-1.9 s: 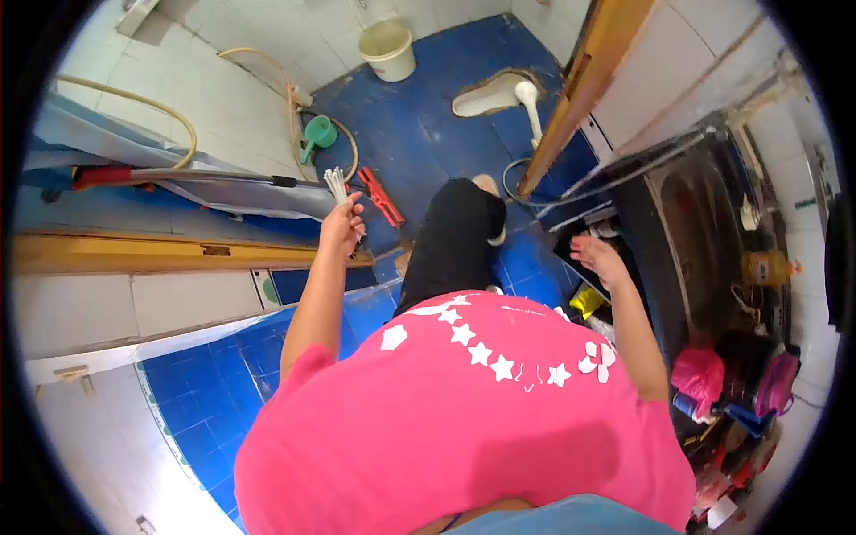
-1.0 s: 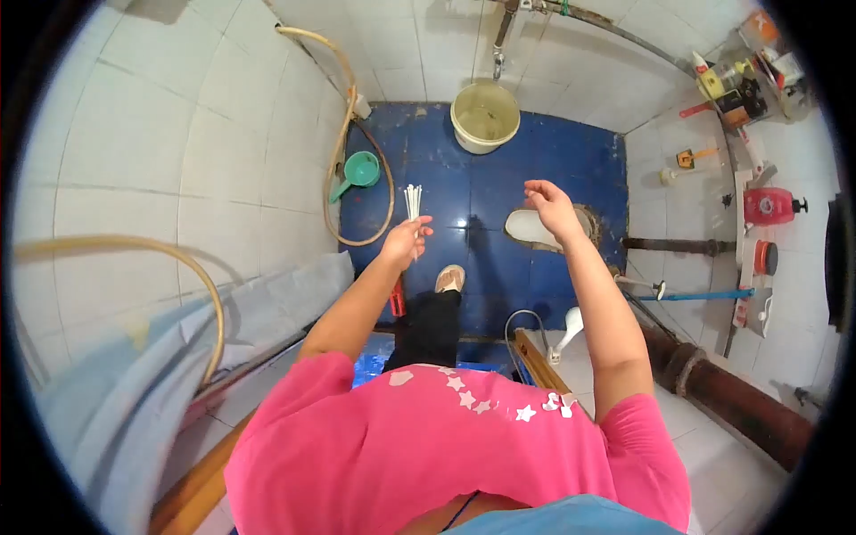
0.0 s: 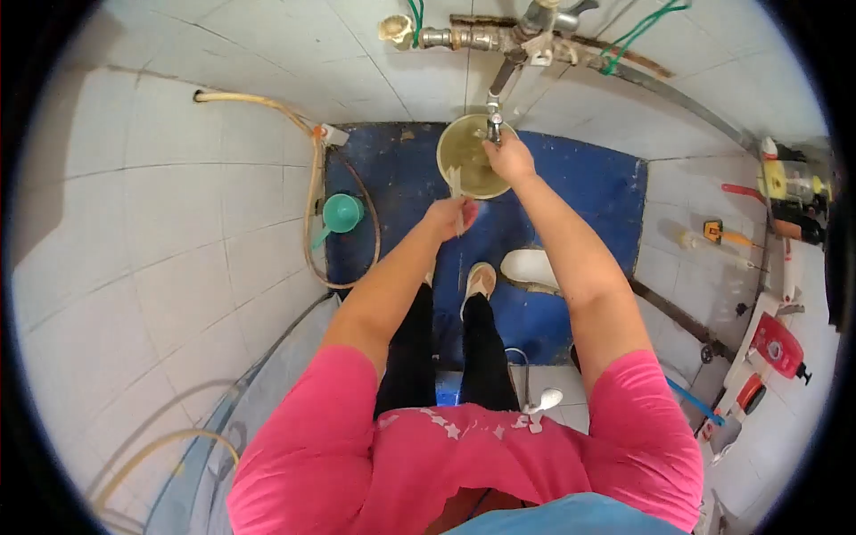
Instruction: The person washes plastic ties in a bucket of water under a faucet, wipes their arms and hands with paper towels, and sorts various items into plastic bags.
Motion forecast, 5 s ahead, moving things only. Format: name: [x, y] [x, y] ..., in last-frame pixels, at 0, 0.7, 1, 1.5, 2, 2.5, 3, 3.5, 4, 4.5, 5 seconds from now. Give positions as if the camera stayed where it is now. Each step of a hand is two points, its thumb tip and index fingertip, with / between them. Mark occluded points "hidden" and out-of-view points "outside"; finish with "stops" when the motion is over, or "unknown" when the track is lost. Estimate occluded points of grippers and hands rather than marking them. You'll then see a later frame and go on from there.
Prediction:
bundle of white plastic ties: [457, 198] [486, 149] [488, 151] [481, 160] [473, 154] [475, 159] [465, 160] [470, 159] [471, 158] [470, 156] [489, 151]
left hand: [464, 198]/[472, 199] [490, 138]/[499, 137] [487, 144]/[492, 141] [486, 157]/[487, 161] [473, 156]/[475, 160] [482, 155]/[488, 156] [469, 158]/[476, 160] [476, 159]/[479, 161] [472, 153]/[480, 153] [470, 156]/[474, 164] [477, 151]/[482, 154]
right hand: [486, 142]/[497, 135] [505, 137]/[506, 134] [504, 143]/[502, 135] [472, 138]/[468, 147] [471, 131]/[462, 136] [473, 138]/[465, 136] [473, 145]/[465, 149] [474, 139]/[464, 146] [472, 143]/[467, 148] [474, 135]/[466, 138] [506, 135]/[494, 134]

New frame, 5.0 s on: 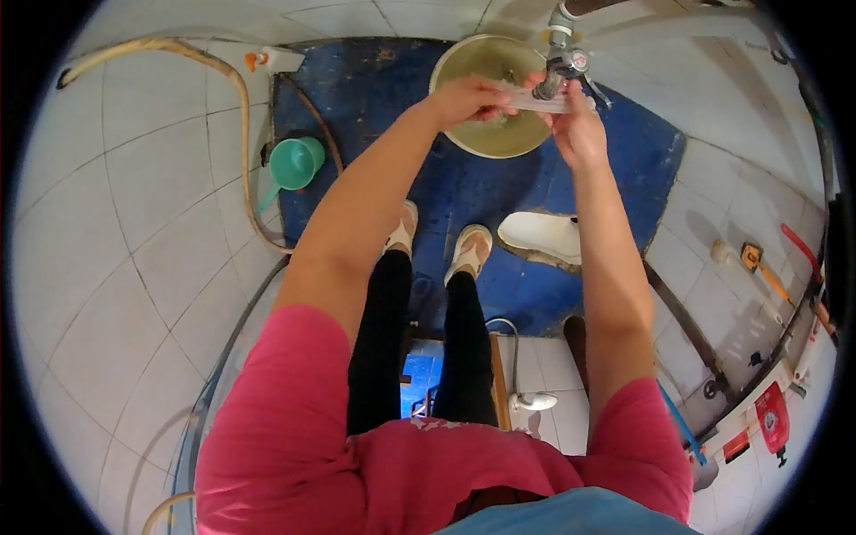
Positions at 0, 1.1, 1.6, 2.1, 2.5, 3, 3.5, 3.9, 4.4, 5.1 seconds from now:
bundle of white plastic ties: [530, 102] [483, 84] [529, 97] [498, 82] [484, 76] [518, 101] [542, 131] [541, 128] [492, 86] [488, 76]
left hand: [509, 99]/[513, 102] [474, 63]/[495, 59] [543, 100]/[552, 84] [494, 61]/[525, 68] [485, 57]/[509, 57] [504, 71]/[527, 74] [532, 72]/[549, 91] [541, 81]/[548, 85] [467, 36]/[489, 53] [507, 70]/[522, 68]
right hand: [566, 84]/[542, 76] [517, 72]/[499, 62] [557, 108]/[550, 109] [515, 89]/[512, 105] [509, 84]/[505, 92] [538, 116]/[529, 125] [555, 149]/[545, 147] [554, 146]/[547, 144] [504, 81]/[498, 87] [519, 79]/[524, 90]

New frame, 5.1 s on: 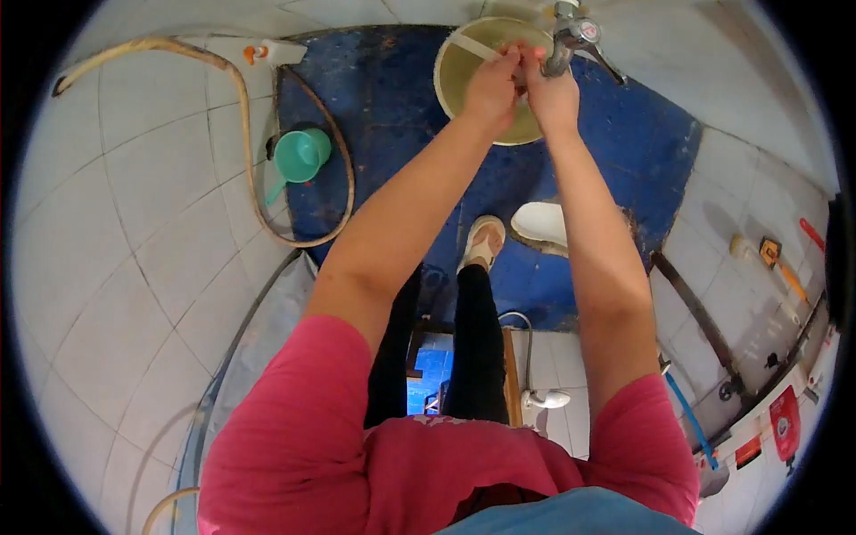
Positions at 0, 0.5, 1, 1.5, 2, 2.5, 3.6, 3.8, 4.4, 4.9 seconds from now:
bundle of white plastic ties: [492, 56] [575, 102] [539, 84] [497, 81] [484, 97] [498, 95] [495, 82] [419, 93] [222, 194] [179, 299]
metal faucet lever handle: [609, 66] [609, 66] [609, 66] [609, 66] [609, 66] [609, 66] [599, 71] [583, 66] [576, 50] [576, 50]
left hand: [513, 49]/[529, 46] [500, 47]/[508, 39] [535, 95]/[531, 85] [502, 83]/[505, 92] [495, 83]/[505, 103] [521, 89]/[526, 100] [502, 93]/[505, 95] [422, 105]/[431, 107] [226, 208]/[241, 199] [189, 293]/[207, 300]
right hand: [526, 59]/[532, 71] [606, 108]/[610, 143] [551, 66]/[556, 73] [516, 63]/[510, 65] [491, 52]/[493, 66] [516, 49]/[514, 52] [598, 105]/[611, 103] [577, 105]/[590, 107] [674, 339]/[674, 315] [667, 446]/[660, 437]

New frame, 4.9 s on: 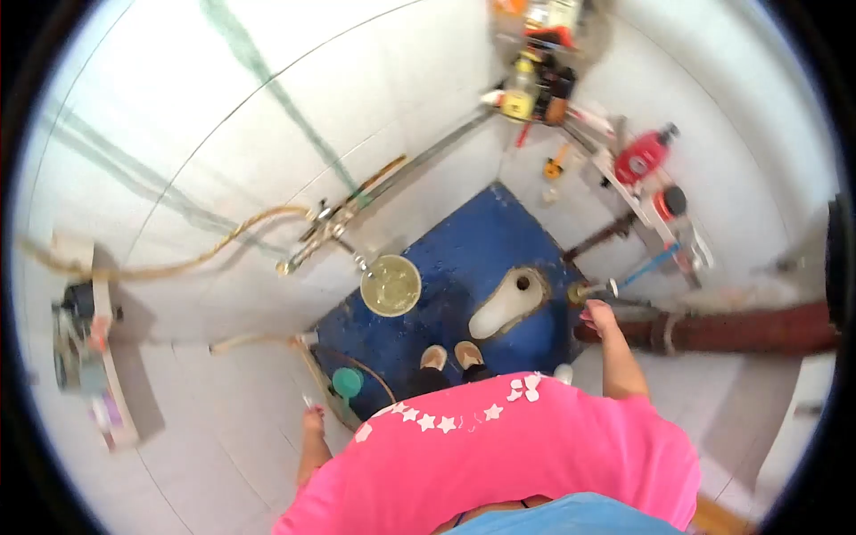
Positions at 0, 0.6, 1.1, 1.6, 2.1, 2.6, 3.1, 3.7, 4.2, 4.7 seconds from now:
bundle of white plastic ties: [310, 407] [499, 332] [577, 466] [574, 508] outside outside [626, 488] [626, 497] [628, 493] [613, 512]
left hand: [314, 401]/[323, 405] [494, 338]/[497, 342] [574, 468]/[562, 473] [572, 511]/[562, 508] outside outside [629, 485]/[628, 478] [630, 496]/[631, 487] [632, 491]/[631, 482] [616, 511]/[615, 503]
right hand: [588, 301]/[582, 306] [526, 360]/[534, 342] [582, 472]/[584, 471] [580, 515]/[577, 514] outside outside outside outside stops

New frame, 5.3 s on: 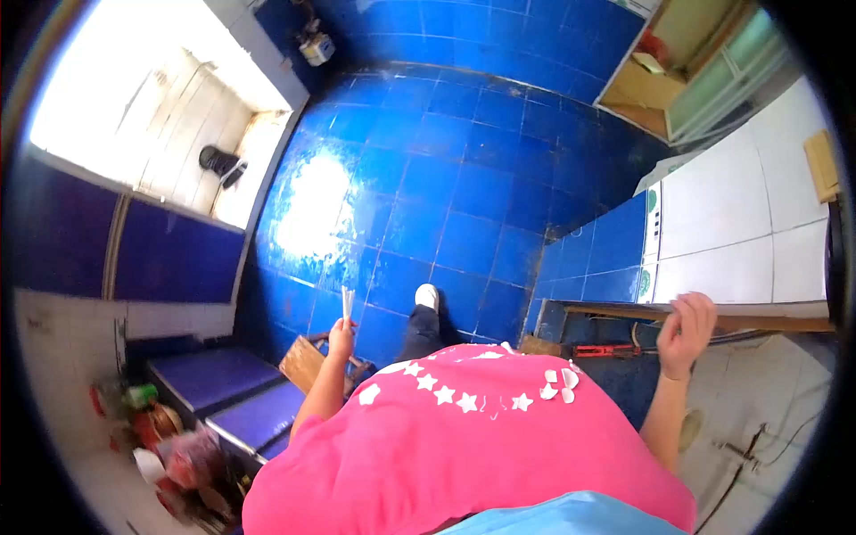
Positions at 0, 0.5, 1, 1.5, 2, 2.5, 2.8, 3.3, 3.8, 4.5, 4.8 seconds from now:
bundle of white plastic ties: [346, 312] [491, 162] [558, 98] [579, 63] [630, 54] [680, 82] [689, 76] [699, 70] [706, 70] [692, 49] [694, 48]
left hand: [348, 318]/[354, 327] [477, 174]/[477, 190] [551, 101]/[552, 115] [565, 65]/[568, 75] [618, 51]/[620, 58] [674, 76]/[673, 83] [683, 68]/[683, 75] [693, 65]/[692, 69] [703, 65]/[700, 68] [642, 28]/[643, 31] [642, 29]/[634, 32]
right hand: [682, 309]/[679, 301] [516, 175]/[520, 168] [564, 87]/[558, 92] [590, 53]/[586, 57] [643, 51]/[643, 53] [693, 85]/[689, 86] [699, 77]/[697, 81] [706, 71]/[705, 73] [711, 73]/[710, 76] [694, 52]/[695, 53] [694, 49]/[696, 50]

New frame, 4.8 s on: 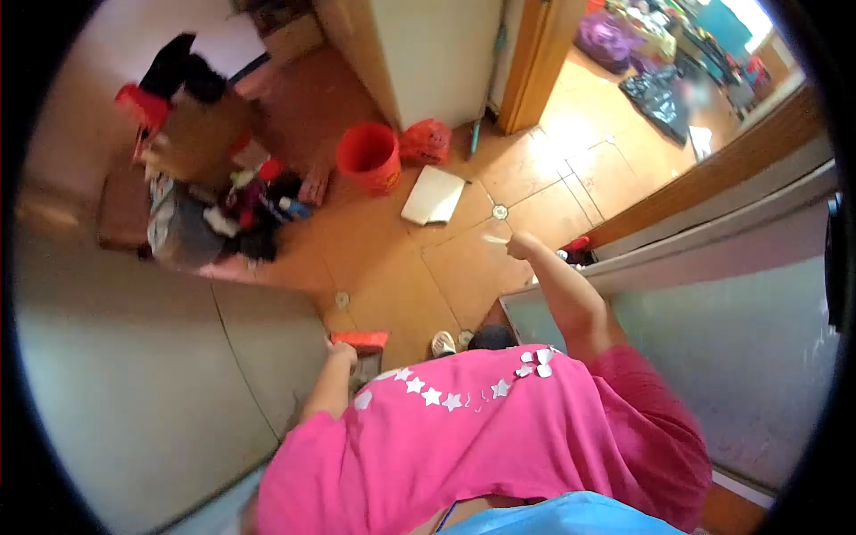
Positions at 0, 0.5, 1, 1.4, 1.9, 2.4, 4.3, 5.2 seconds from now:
bundle of white plastic ties: [502, 242] [552, 168] [599, 177] [637, 129] [658, 64] [678, 63] outside outside
left hand: [372, 346]/[365, 346] [352, 250]/[360, 252] [387, 124]/[393, 131] [585, 89]/[600, 79] [636, 82]/[652, 85] [664, 73]/[673, 80] outside outside
right hand: [503, 245]/[509, 252] [562, 176]/[561, 179] [594, 193]/[592, 197] [637, 135]/[631, 140] [661, 71]/[656, 74] [680, 68]/[676, 70] [629, 26]/[628, 25] outside

